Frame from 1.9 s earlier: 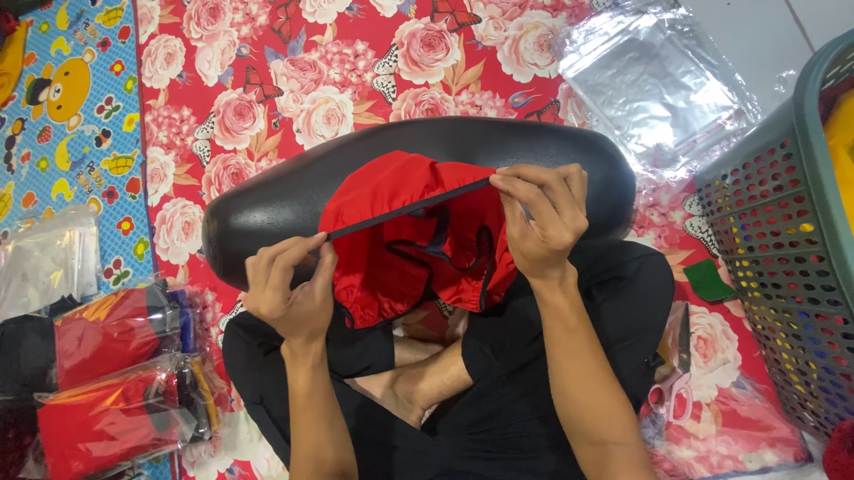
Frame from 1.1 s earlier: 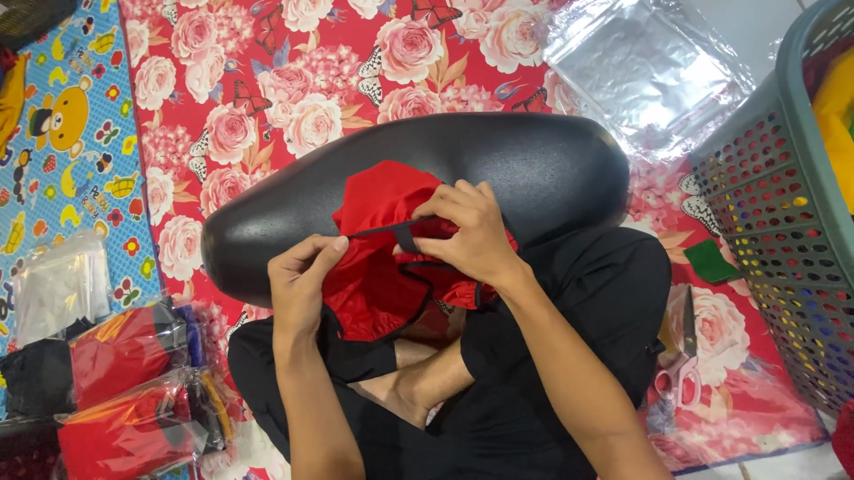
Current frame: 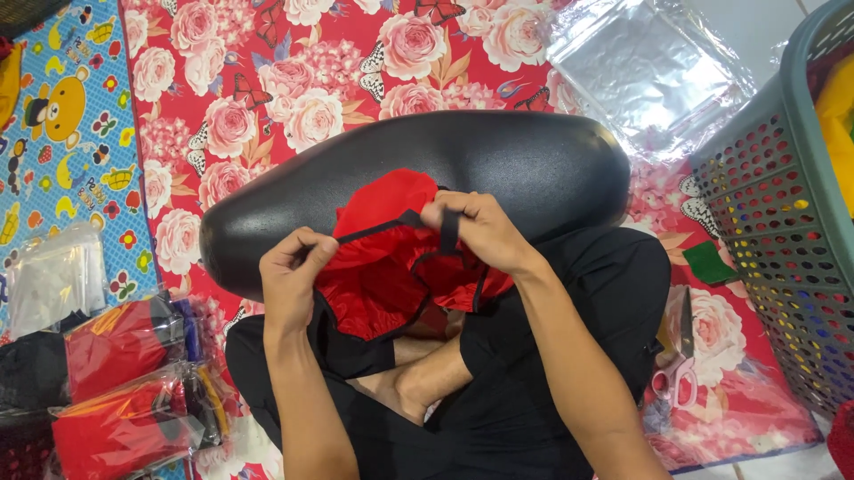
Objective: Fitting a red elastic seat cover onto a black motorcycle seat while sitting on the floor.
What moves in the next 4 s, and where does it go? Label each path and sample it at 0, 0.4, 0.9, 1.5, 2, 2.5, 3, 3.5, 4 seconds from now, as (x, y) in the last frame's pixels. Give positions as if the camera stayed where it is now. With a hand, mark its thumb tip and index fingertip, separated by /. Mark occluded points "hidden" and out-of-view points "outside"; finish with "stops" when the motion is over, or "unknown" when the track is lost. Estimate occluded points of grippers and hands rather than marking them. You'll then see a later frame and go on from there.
left hand: (338, 240)/(332, 250) (298, 237)/(300, 224) (387, 227)/(392, 223) (303, 245)/(314, 239) (361, 243)/(362, 237) (328, 238)/(340, 254) (330, 234)/(341, 244) (359, 261)/(339, 235) (364, 227)/(365, 226)
right hand: (426, 211)/(416, 222) (442, 218)/(419, 199) (428, 202)/(424, 208) (486, 159)/(479, 178) (448, 199)/(444, 196) (478, 185)/(475, 201) (484, 178)/(477, 194) (440, 195)/(440, 206) (426, 207)/(433, 217)

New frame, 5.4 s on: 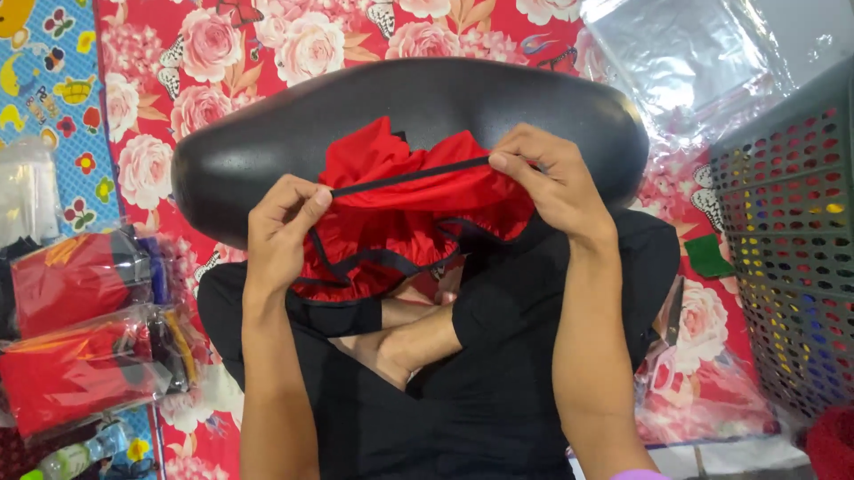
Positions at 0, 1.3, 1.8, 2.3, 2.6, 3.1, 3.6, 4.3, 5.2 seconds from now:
left hand: (326, 189)/(333, 198) (389, 169)/(403, 176) (328, 176)/(338, 177) (339, 179)/(349, 173) (349, 187)/(355, 191) (330, 183)/(335, 187) (377, 180)/(377, 169) (394, 162)/(403, 176) (308, 182)/(316, 189)
right hand: (495, 154)/(486, 172) (449, 169)/(457, 176) (494, 130)/(494, 142) (487, 140)/(486, 136) (461, 166)/(456, 183) (504, 143)/(495, 171) (464, 154)/(460, 142) (463, 157)/(460, 177) (533, 121)/(528, 130)

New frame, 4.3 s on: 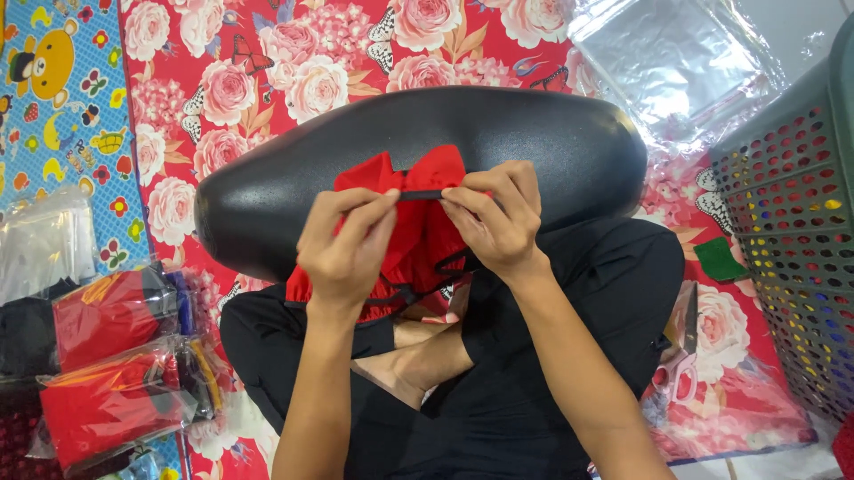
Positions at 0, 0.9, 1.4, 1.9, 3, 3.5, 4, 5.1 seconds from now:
left hand: (385, 186)/(394, 199) (308, 210)/(315, 216) (345, 217)/(349, 218) (321, 209)/(326, 216) (385, 199)/(392, 202) (305, 204)/(313, 209) (330, 209)/(336, 203) (341, 210)/(337, 205)
right hand: (449, 178)/(448, 196) (515, 139)/(510, 148) (453, 193)/(446, 194) (484, 159)/(477, 167) (432, 197)/(441, 200) (477, 160)/(471, 171) (447, 179)/(443, 177) (434, 191)/(428, 188)

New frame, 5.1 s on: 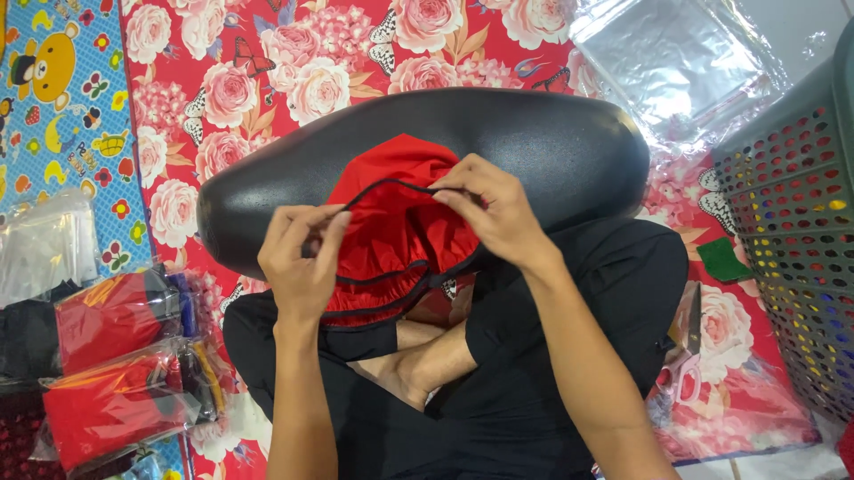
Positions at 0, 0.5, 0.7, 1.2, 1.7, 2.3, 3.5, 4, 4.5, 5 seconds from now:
red elastic seat cover with black trim: (398, 227) (406, 216) (408, 214) (402, 212) (415, 216) (417, 232) (414, 226) (419, 222) (412, 217) (412, 217)
left hand: (345, 211)/(341, 206) (399, 253)/(366, 240) (397, 223)/(404, 227) (315, 222)/(324, 232) (313, 227)/(317, 237) (352, 233)/(355, 235) (342, 238)/(346, 222) (378, 205)/(381, 209) (323, 224)/(331, 229) (326, 227)/(333, 226)
right hand: (437, 192)/(431, 189) (463, 196)/(462, 220) (448, 202)/(451, 220) (482, 171)/(479, 181) (504, 149)/(501, 157) (451, 200)/(453, 211) (454, 178)/(452, 189) (440, 187)/(443, 198) (472, 166)/(466, 175) (472, 162)/(470, 166)

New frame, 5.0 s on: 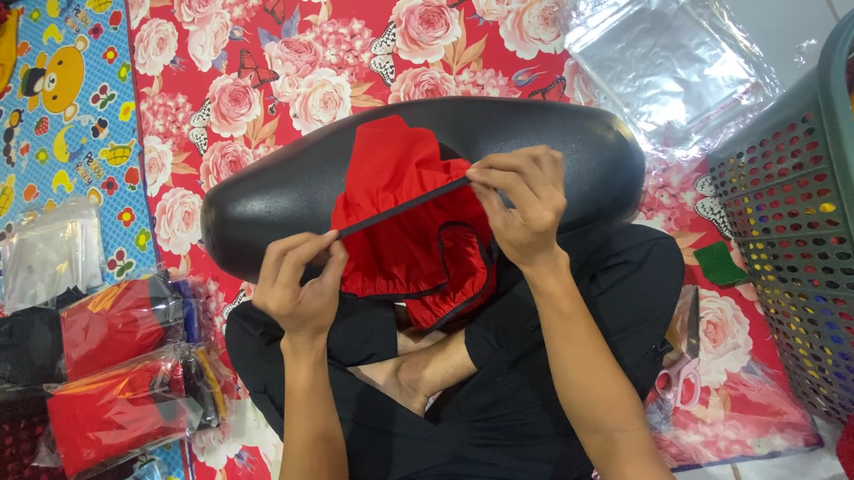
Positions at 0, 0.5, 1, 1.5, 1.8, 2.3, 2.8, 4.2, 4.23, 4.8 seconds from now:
red elastic seat cover with black trim: (411, 220) (412, 227) (414, 228) (407, 225) (410, 226) (409, 224) (405, 210) (424, 220) (424, 220) (386, 249)
left hand: (327, 230)/(334, 229) (340, 233)/(347, 241) (335, 224)/(341, 236) (351, 239)/(345, 218) (388, 209)/(387, 203) (359, 205)/(357, 205) (327, 215)/(322, 217) (371, 207)/(382, 223) (366, 205)/(379, 222) (348, 264)/(349, 256)
right hand: (469, 166)/(467, 169) (451, 199)/(451, 208) (468, 184)/(468, 198) (431, 201)/(424, 198) (411, 221)/(411, 204) (458, 187)/(449, 185) (480, 166)/(471, 161) (470, 180)/(466, 190) (473, 179)/(468, 189) (412, 223)/(401, 217)

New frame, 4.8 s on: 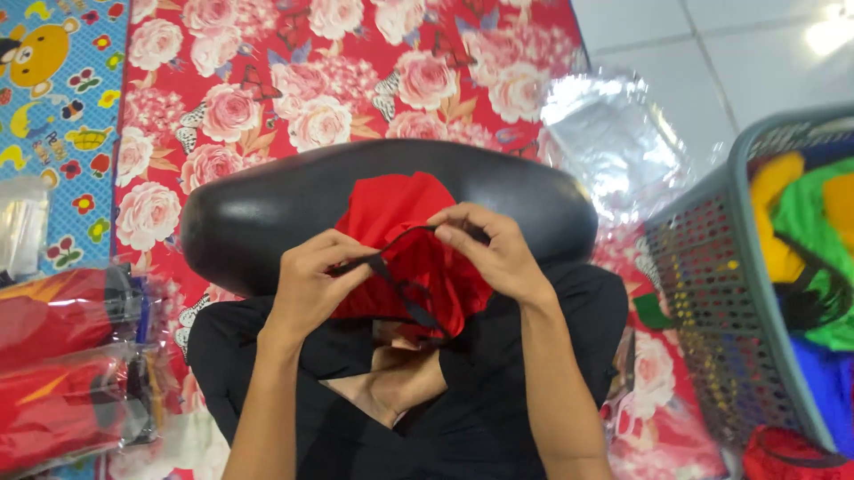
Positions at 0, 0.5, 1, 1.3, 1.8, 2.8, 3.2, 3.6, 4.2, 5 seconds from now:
red elastic seat cover with black trim: (411, 251) (282, 345) (303, 269) (331, 256) outside (331, 103) (337, 141) (248, 25) (328, 194) (389, 198)
left hand: (373, 261)/(378, 253) (75, 310)/(46, 299) outside outside outside (7, 172)/(39, 150) (75, 173)/(89, 151) outside (168, 233)/(191, 225) (187, 223)/(193, 225)
right hand: (438, 230)/(429, 224) (522, 277)/(521, 292) outside outside/(851, 54) outside outside (645, 54)/(629, 41) outside (571, 139)/(568, 135) (614, 233)/(604, 205)

